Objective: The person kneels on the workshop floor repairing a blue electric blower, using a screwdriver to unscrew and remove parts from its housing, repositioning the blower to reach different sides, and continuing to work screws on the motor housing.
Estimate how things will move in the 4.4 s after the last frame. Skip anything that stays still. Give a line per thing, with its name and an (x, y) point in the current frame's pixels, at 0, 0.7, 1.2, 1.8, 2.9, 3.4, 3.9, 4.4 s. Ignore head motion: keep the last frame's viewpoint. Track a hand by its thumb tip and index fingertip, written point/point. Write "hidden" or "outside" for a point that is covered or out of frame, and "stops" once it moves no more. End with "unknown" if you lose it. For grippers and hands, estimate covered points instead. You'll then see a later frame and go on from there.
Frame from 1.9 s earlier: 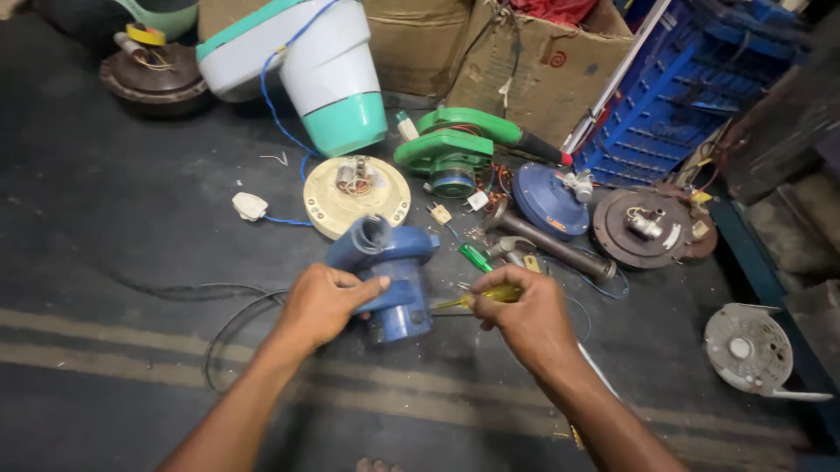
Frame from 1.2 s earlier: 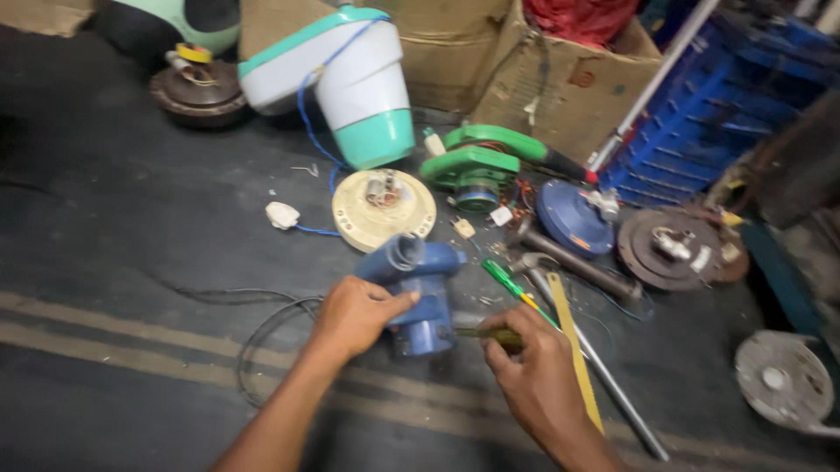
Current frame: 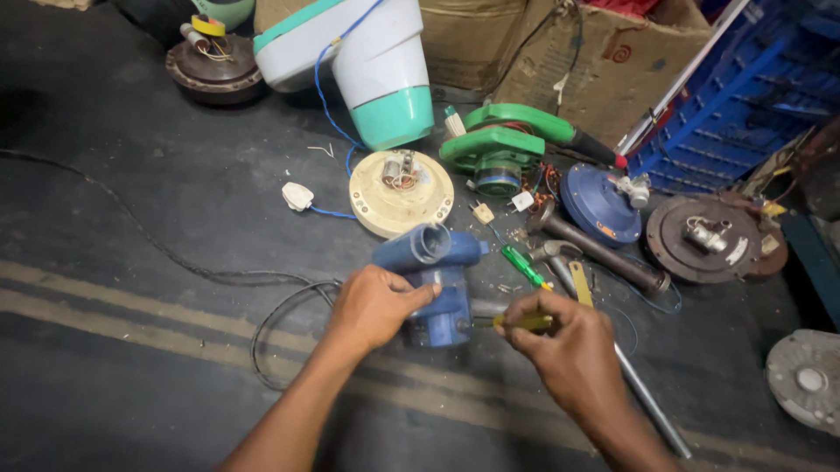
right hand: (505, 328)/(513, 326) (511, 332)/(511, 323) (529, 343)/(521, 345) (510, 314)/(518, 301) (513, 315)/(515, 295) (529, 352)/(525, 348) (514, 333)/(521, 324) (511, 338)/(513, 313)

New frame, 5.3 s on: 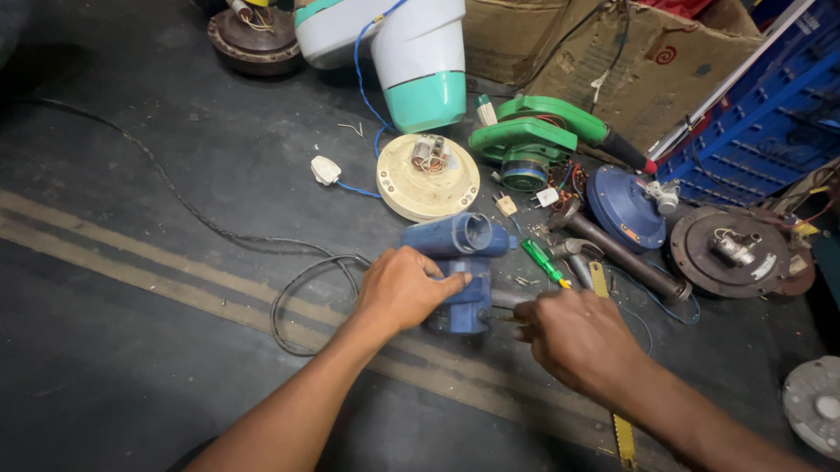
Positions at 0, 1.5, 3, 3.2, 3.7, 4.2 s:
yellow-handled screwdriver: (524, 323) (508, 328) (491, 385) (503, 375) (530, 353) (555, 333)
small black brush cap: (484, 316) (487, 319) hidden hidden (523, 341) (534, 327)
right hand: (528, 335)/(521, 323) (521, 357)/(508, 340) (483, 403)/(477, 382) (470, 397)/(467, 381) (529, 362)/(533, 351) (534, 337)/(538, 324)

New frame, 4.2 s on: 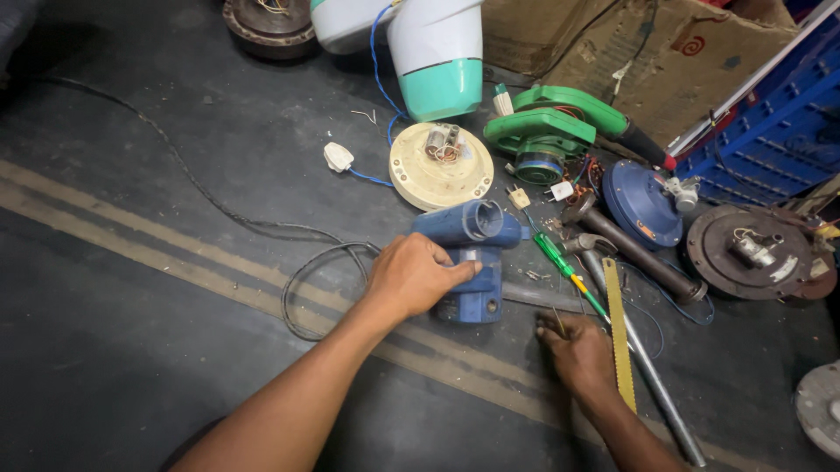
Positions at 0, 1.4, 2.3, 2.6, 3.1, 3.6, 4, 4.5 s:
yellow-handled screwdriver: (562, 329) (539, 313) (541, 309) (544, 308) (541, 310) stops
small black brush cap: (541, 323) (497, 308) (500, 305) stops
right hand: (541, 332)/(545, 319) (505, 316)/(506, 308) (505, 303)/(504, 301) (513, 309)/(508, 302) (507, 313)/(506, 301) (505, 314)/(507, 301) (502, 316)/(515, 292) (508, 311)/(508, 293)

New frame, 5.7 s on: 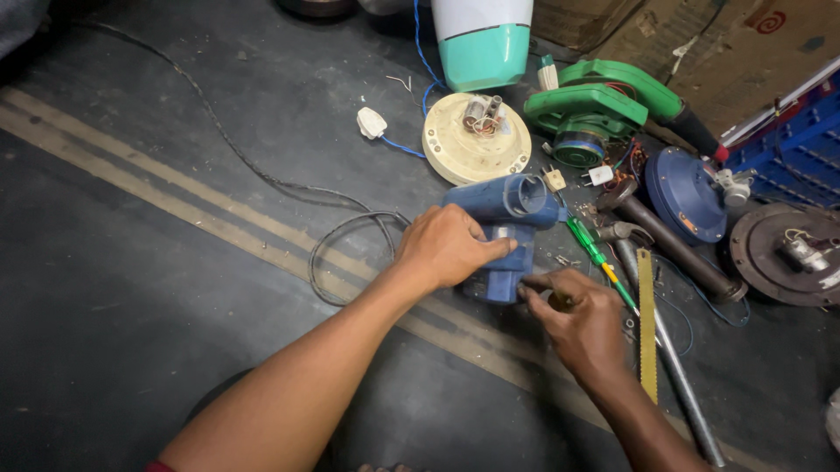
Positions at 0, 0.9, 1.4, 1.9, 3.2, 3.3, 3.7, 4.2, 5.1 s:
yellow-handled screwdriver: (560, 300) (567, 295) (581, 297) (503, 342) (521, 354) stops
right hand: (529, 295)/(529, 276) (522, 290)/(531, 284) (540, 298)/(542, 286) (490, 352)/(492, 315) (528, 290)/(529, 280) (526, 290)/(531, 283) (521, 294)/(536, 279) (535, 295)/(532, 275) (525, 290)/(531, 283)

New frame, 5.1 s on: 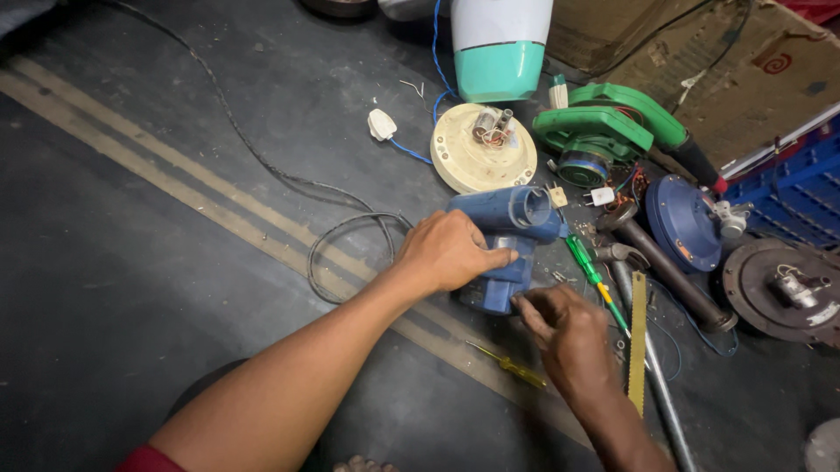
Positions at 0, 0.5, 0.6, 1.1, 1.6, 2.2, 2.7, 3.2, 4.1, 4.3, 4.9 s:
right hand: (519, 304)/(525, 298) (528, 344)/(538, 337) (504, 372)/(520, 340) (526, 301)/(527, 293) (523, 304)/(515, 295) (539, 300)/(527, 296) (521, 307)/(524, 291) (515, 310)/(530, 300) (520, 302)/(525, 295) (522, 310)/(535, 291) (544, 329)/(553, 316)

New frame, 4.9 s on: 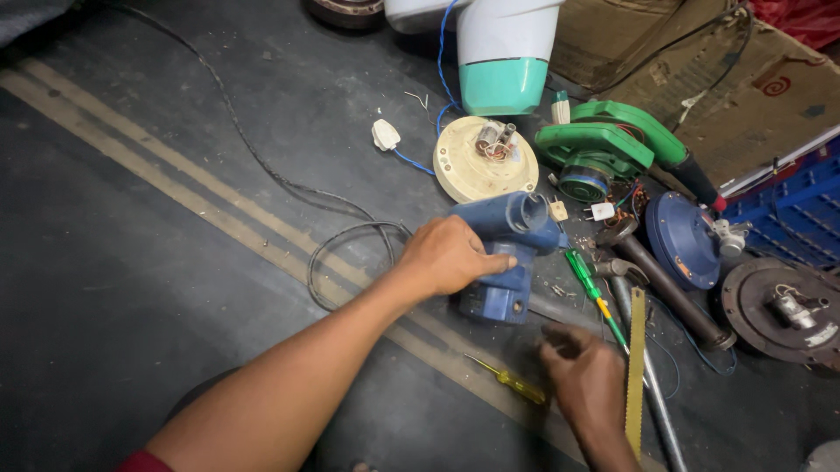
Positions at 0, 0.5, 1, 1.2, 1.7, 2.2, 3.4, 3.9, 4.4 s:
yellow-handled screwdriver: (509, 380) (533, 386) (563, 349) (563, 350) (563, 349) (558, 346) (546, 337) (550, 345) (554, 343)
right hand: (541, 342)/(551, 329) (538, 403)/(542, 388) (545, 355)/(556, 333) (541, 348)/(549, 329) (541, 347)/(547, 324) (539, 345)/(541, 325) (525, 335)/(533, 320) (527, 344)/(537, 331) (536, 344)/(543, 326)

